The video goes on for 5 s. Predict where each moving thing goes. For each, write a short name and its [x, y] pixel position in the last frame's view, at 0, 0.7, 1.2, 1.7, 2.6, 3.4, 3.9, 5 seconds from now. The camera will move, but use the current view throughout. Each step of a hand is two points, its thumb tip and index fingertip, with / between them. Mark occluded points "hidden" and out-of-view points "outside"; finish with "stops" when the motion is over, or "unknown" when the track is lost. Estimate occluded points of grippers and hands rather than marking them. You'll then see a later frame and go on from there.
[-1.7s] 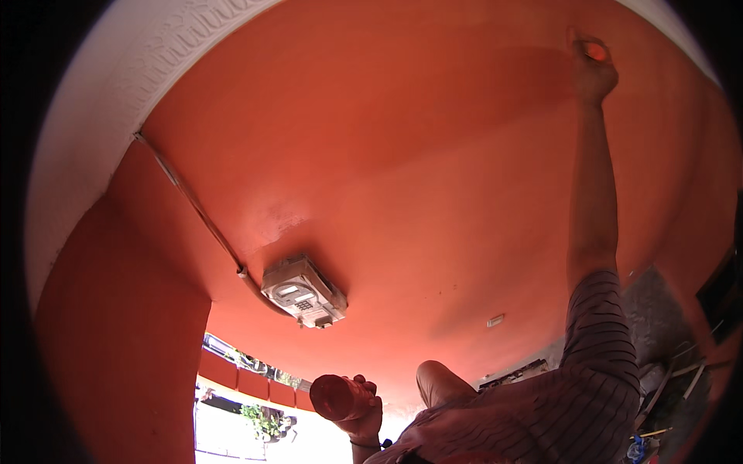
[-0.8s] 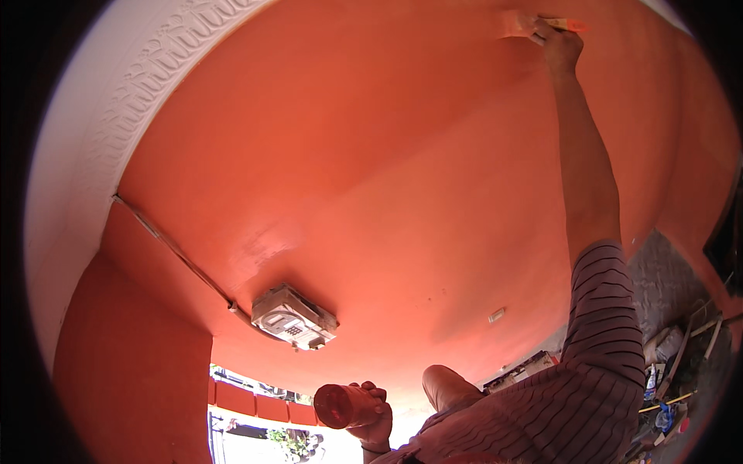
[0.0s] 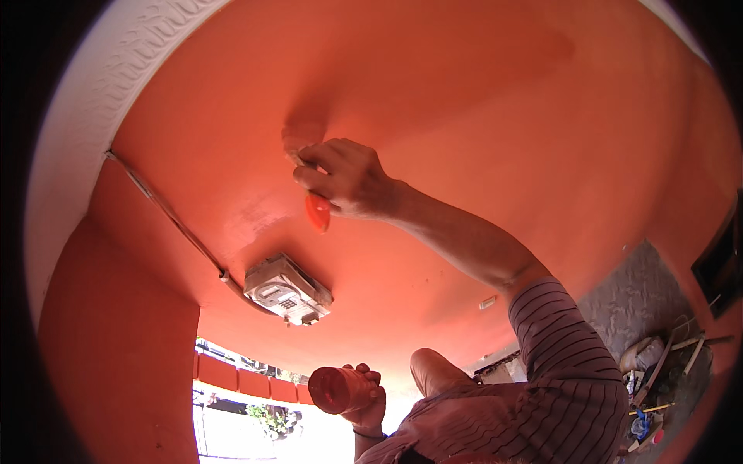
paintbrush with orange handle: [309, 172] [558, 71] [544, 83] [389, 174] [424, 155] [373, 184] [386, 196] [483, 180]
small paint cup: [340, 390] [344, 389] [337, 392] [346, 380] [337, 395] [336, 409] [338, 400] [344, 405]
left hand: [328, 389]/[344, 368] [334, 388]/[350, 367] [325, 391]/[341, 368] [337, 376]/[355, 355] [325, 393]/[340, 374] [324, 405]/[336, 383] [325, 397]/[340, 376] [326, 403]/[343, 378]
right hand: [314, 177]/[312, 169] [554, 65]/[555, 63] [542, 74]/[544, 72] [393, 171]/[395, 166] [422, 159]/[420, 149] [367, 184]/[373, 178] [384, 201]/[378, 195] [470, 172]/[473, 167]

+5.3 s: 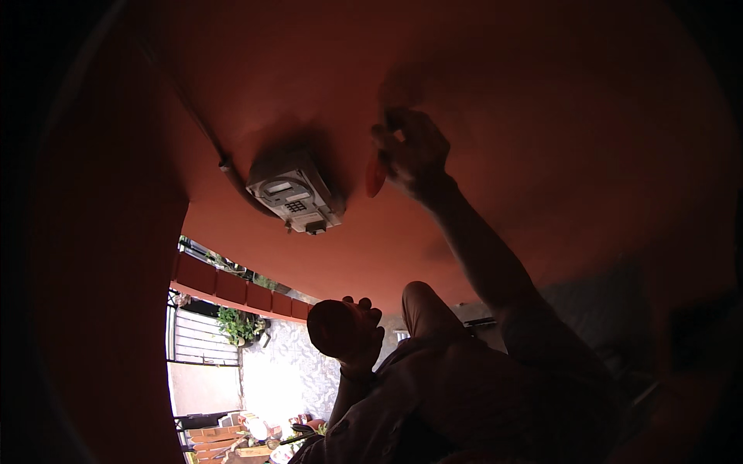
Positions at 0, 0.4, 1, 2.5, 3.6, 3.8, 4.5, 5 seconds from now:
paintbrush with orange handle: [385, 137] [550, 123] [330, 141] [254, 127] outside [376, 57] [398, 223] [386, 241]
small paint cup: [339, 328] [343, 328] [350, 334] [328, 339] [314, 338] [317, 327] [330, 329] [323, 335]
left hand: [317, 325]/[345, 300] [325, 322]/[349, 303] [369, 318]/[368, 312] [310, 334]/[330, 314] [296, 341]/[311, 320] [297, 335]/[311, 309] [351, 331]/[333, 315] [333, 335]/[321, 317]
right hand: [385, 144]/[380, 131] [509, 118]/[516, 105] [335, 158]/[331, 154] [260, 129]/[247, 118] outside [378, 50]/[373, 47] [411, 212]/[415, 212] [396, 226]/[397, 221]

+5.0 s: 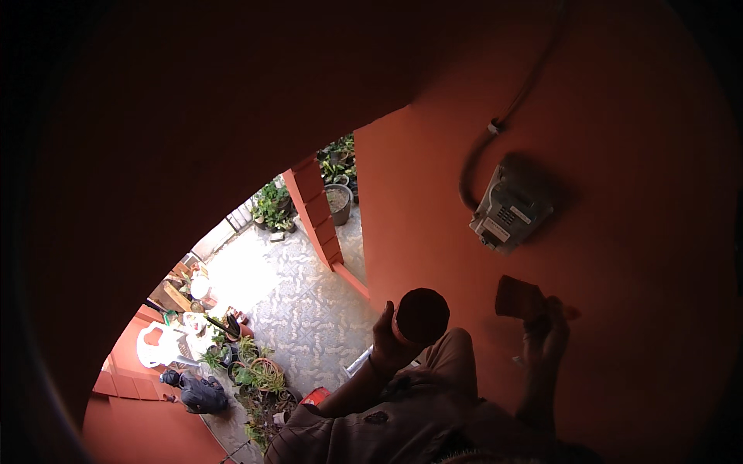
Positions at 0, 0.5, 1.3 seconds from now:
paintbrush with orange handle: [536, 304] [526, 304] [471, 317]
left hand: [432, 329]/[429, 304] [396, 307]/[420, 297] [425, 318]/[432, 305]
right hand: [553, 303]/[557, 300] [545, 304]/[548, 301] [451, 319]/[454, 315]

